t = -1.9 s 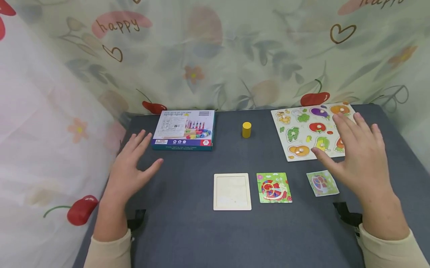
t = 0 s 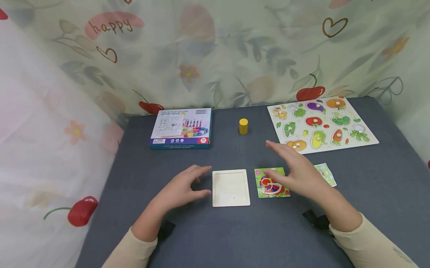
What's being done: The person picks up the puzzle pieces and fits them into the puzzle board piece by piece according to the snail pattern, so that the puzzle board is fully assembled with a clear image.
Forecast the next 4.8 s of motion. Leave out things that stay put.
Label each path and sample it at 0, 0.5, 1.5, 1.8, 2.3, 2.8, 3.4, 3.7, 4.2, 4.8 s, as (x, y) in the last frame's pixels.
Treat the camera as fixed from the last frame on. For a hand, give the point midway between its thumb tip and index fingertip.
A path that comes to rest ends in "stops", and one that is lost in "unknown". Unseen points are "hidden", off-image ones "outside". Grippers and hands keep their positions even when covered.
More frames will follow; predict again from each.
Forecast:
green corner puzzle piece with pink flower: (259, 173) (259, 173) (259, 173) (259, 173) (258, 173) (258, 173) (260, 169) (262, 166) (267, 164) (261, 158)
left hand: (211, 179) (214, 185) (216, 189) stops
right hand: (264, 157) (256, 168) (257, 174) (257, 173) (257, 173) (259, 171) (260, 168) (261, 167) (267, 164) (263, 159)

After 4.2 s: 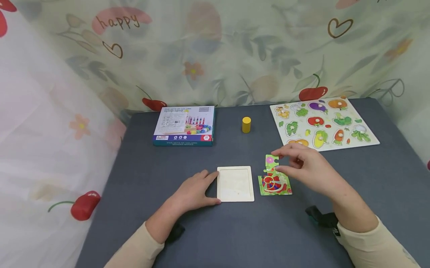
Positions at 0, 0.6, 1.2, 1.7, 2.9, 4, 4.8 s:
green corner puzzle piece with pink flower: (271, 161) (267, 154) (245, 155) (232, 158) (223, 172) stops
right hand: (271, 162) (267, 156) (246, 158) (233, 159) (224, 171) (224, 173) (231, 164)

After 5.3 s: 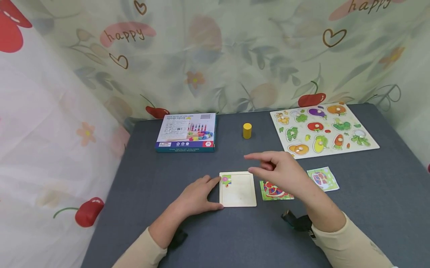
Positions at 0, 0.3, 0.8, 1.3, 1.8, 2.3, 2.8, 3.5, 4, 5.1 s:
green edge puzzle piece with red patch: (273, 176) (273, 176) (273, 176) (273, 176) (273, 176) (273, 176) (273, 175) (274, 175) (271, 172) (268, 151)
right hand: (245, 164) (256, 160) (268, 157) (273, 159) (274, 166) (273, 174) (272, 174) (274, 174) (273, 173) (272, 155)

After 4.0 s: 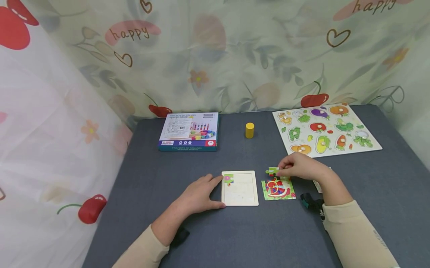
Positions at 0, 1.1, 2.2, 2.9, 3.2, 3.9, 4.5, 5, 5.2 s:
green edge puzzle piece with red patch: (273, 171) (271, 151) (243, 161) (236, 174) (237, 177) (235, 178) (236, 178) stops
right hand: (275, 173) (275, 154) (251, 161) (242, 172) (243, 174) (239, 178) (236, 176) (240, 176) (240, 176)

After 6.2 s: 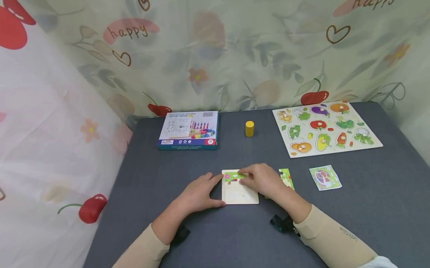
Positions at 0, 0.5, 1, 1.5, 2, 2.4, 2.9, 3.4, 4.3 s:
right hand: (238, 175) (246, 169) (266, 160) (289, 152) (297, 152) (294, 156) (288, 164) (285, 169) (284, 172)

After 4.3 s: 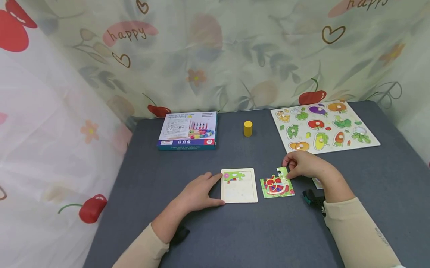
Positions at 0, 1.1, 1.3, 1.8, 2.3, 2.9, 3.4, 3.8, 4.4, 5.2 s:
green corner puzzle piece with white markings: (283, 172) (282, 173) (283, 172) (282, 175) (282, 165) (278, 155) (258, 162) (249, 166) (245, 172) (247, 175)
right hand: (282, 171) (281, 173) (281, 173) (280, 174) (281, 163) (278, 155) (259, 162) (250, 166) (245, 170) (247, 173)

